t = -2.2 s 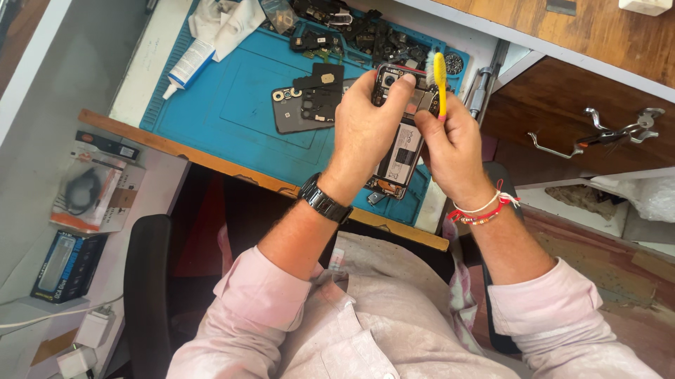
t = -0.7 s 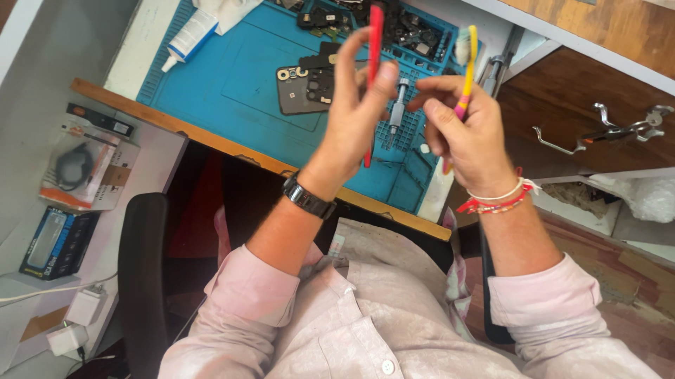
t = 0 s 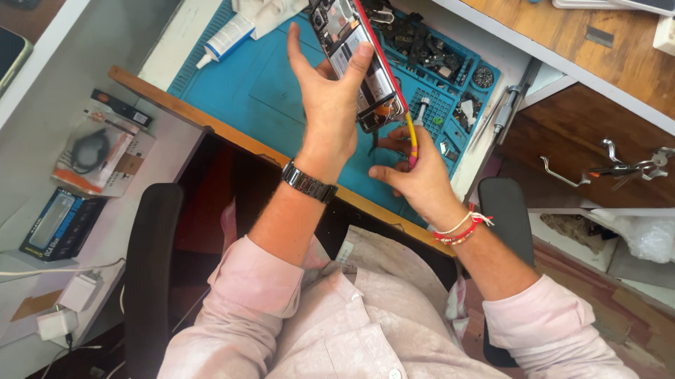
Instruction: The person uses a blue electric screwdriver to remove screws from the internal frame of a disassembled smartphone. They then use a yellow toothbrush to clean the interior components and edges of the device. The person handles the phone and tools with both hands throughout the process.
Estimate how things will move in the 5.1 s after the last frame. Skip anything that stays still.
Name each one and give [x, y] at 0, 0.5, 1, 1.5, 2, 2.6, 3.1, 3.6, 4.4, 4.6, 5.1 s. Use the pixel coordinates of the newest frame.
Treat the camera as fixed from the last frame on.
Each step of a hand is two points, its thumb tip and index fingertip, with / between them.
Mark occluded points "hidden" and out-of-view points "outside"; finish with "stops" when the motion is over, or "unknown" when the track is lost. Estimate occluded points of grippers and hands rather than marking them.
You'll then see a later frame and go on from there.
red-framed disassembled smartphone: [356, 55] [340, 51] [345, 79] [328, 30] outside [314, 1] [325, 22] [344, 47] [345, 51] [347, 51] [352, 53]
yellow and pink toothbrush: [413, 154] [433, 152] [435, 153] [420, 86] [410, 58] [363, 86] [432, 60] [417, 76] [408, 83] [418, 83] [419, 83]
small black phone speaker module: [374, 145] [389, 148] [382, 154] [384, 81] [375, 53] [379, 66] [382, 77] [344, 98] [343, 106] [347, 105] [354, 106]
left hand: [363, 52]/[296, 30] [340, 48]/[309, 29] [350, 79]/[325, 53] [351, 55]/[345, 32] [328, 11]/outside [327, 14]/outside [318, 47]/[317, 8] [344, 78]/[346, 49] [337, 103]/[330, 54] [339, 102]/[333, 54] [344, 99]/[338, 49]
right hand: [373, 171]/[394, 135] [392, 157]/[401, 148] [395, 162]/[397, 146] [394, 101]/[394, 47] [380, 69]/[371, 38] [366, 90]/[367, 77] [402, 89]/[400, 53] [374, 96]/[374, 85] [373, 99]/[374, 93] [378, 93]/[377, 91] [380, 90]/[381, 90]

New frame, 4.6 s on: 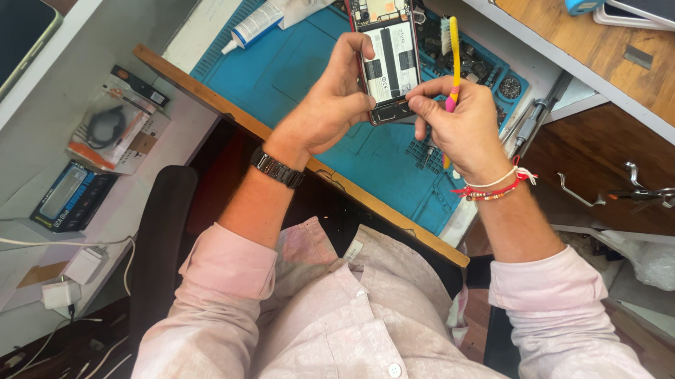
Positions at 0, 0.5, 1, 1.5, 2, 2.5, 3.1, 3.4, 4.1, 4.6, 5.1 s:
red-framed disassembled smartphone: [386, 55] [390, 56] [390, 58] [395, 65] [390, 55] [393, 54] [396, 62] [396, 61] [401, 68] [401, 68] [398, 73]
yellow and pink toothbrush: [454, 93] [454, 93] [452, 92] [460, 89] [455, 125] [457, 121] [480, 115] [479, 119] [465, 145] [449, 160] [459, 154]
small black phone speaker module: [391, 111] [396, 111] [397, 111] [404, 117] [400, 120] [402, 119] [407, 122] [411, 120] [409, 121] [407, 122] [405, 130]
left hand: [371, 105]/[371, 56] [376, 102]/[376, 52] [384, 115]/[376, 52] [380, 115]/[379, 54] [373, 110]/[364, 51] [375, 114]/[369, 50] [380, 108]/[372, 50] [381, 107]/[371, 47] [385, 120]/[380, 53] [389, 120]/[382, 53] [381, 118]/[377, 61]
right hand: [411, 99]/[410, 97] [413, 96]/[413, 97] [413, 98]/[418, 101] [421, 103]/[420, 100] [420, 127]/[420, 113] [427, 118]/[437, 102] [430, 133]/[439, 100] [428, 140]/[443, 105] [440, 133]/[429, 118] [443, 129]/[415, 117] [429, 134]/[424, 116]

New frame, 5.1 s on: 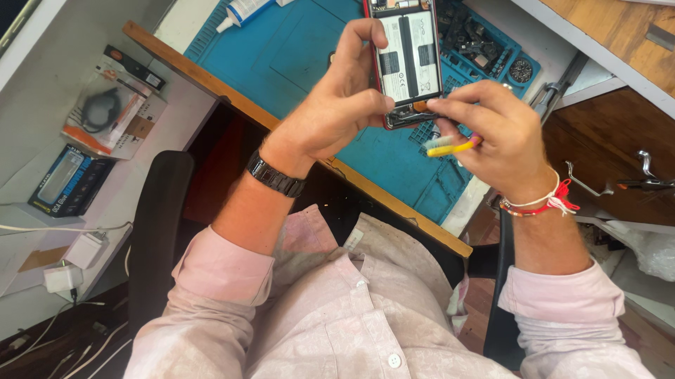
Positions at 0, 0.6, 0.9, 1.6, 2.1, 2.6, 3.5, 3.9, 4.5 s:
red-framed disassembled smartphone: [406, 55] [409, 49] [394, 43] [392, 19] outside outside [386, 2] [387, 10] [392, 14]
yellow and pink toothbrush: [468, 143] [449, 159] [451, 143] [461, 77] [452, 45] [432, 43] [457, 45] [452, 53] [453, 55]
small black phone speaker module: [411, 117] [417, 113] [418, 103] [431, 75] [423, 40] [402, 40] [401, 55] [390, 60] [394, 70]
left hand: [386, 104]/[384, 41] [406, 120]/[387, 40] [395, 88]/[377, 27] [391, 47]/outside [394, 10]/outside outside [377, 13]/outside [377, 26]/outside [384, 38]/outside
right hand: [436, 121]/[433, 102] [438, 129]/[427, 116] [439, 121]/[432, 89] [415, 81]/[429, 53] [417, 47]/[424, 39] [394, 55]/[412, 41] [419, 51]/[424, 33] [409, 55]/[414, 46] [412, 54]/[414, 51]

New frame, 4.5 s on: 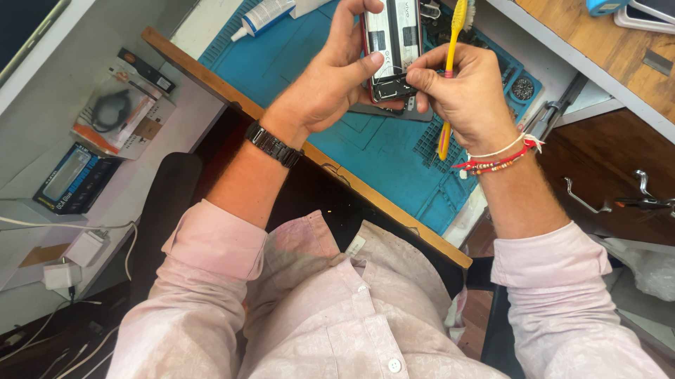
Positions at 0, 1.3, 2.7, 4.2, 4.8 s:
red-framed disassembled smartphone: [391, 37] [396, 42] [387, 48] [399, 68] [399, 69]
yellow and pink toothbrush: [449, 76] [454, 79] [434, 87] [445, 95] [431, 104]
small black phone speaker module: [393, 88] [398, 89] [394, 90] [404, 118] [401, 118]
left hand: [383, 58]/[382, 8] [381, 78]/[379, 11] [380, 98]/[380, 43] [376, 122]/[387, 82] [380, 110]/[390, 80]
right hand: [410, 74]/[413, 71] [412, 75]/[416, 75] [399, 98]/[417, 79] [417, 111]/[414, 99] [412, 117]/[412, 103]

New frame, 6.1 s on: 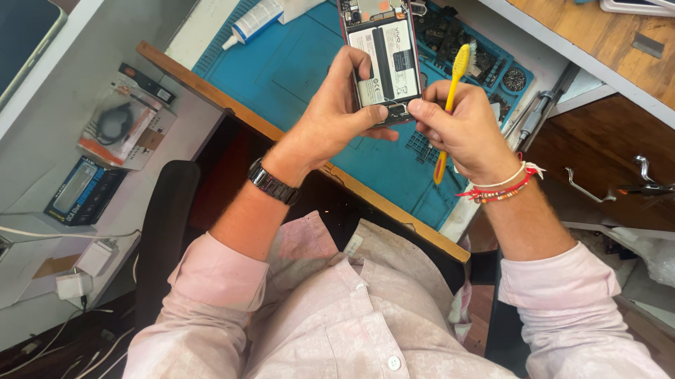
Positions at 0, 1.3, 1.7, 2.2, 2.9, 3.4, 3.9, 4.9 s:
red-framed disassembled smartphone: [382, 58] [336, 65] [405, 89] [439, 99] [448, 105] [438, 109] [428, 115] [427, 131]
yellow and pink toothbrush: [449, 112] [410, 145] [404, 141] [396, 135] stops
small black phone speaker module: [394, 113] [354, 128] hidden hidden hidden hidden hidden hidden
left hand: [387, 108]/[369, 75] [337, 130]/[317, 70] [395, 155]/[388, 99] [399, 150]/[372, 81] [344, 68]/[355, 88] [380, 68]/[378, 45] [378, 54]/[398, 59] [427, 125]/[389, 50]
right hand: [413, 104]/[417, 114] [407, 153]/[408, 123] [386, 121]/[429, 53] [448, 110]/[424, 68] [499, 103]/[416, 85] [485, 107]/[406, 89] [472, 111]/[397, 99] [443, 127]/[411, 116]

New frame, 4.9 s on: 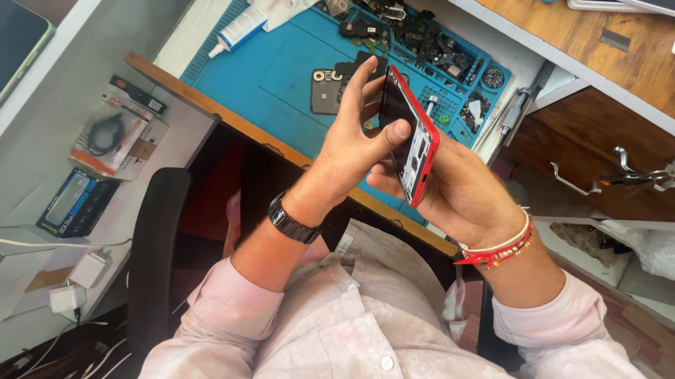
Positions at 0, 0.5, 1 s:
red-framed disassembled smartphone: [409, 135] [415, 134] [410, 117]
left hand: [409, 129]/[372, 59] [415, 127]/[380, 63] [390, 138]/[373, 53]
right hand: [424, 131]/[393, 121] [429, 131]/[397, 129] [418, 132]/[395, 95]

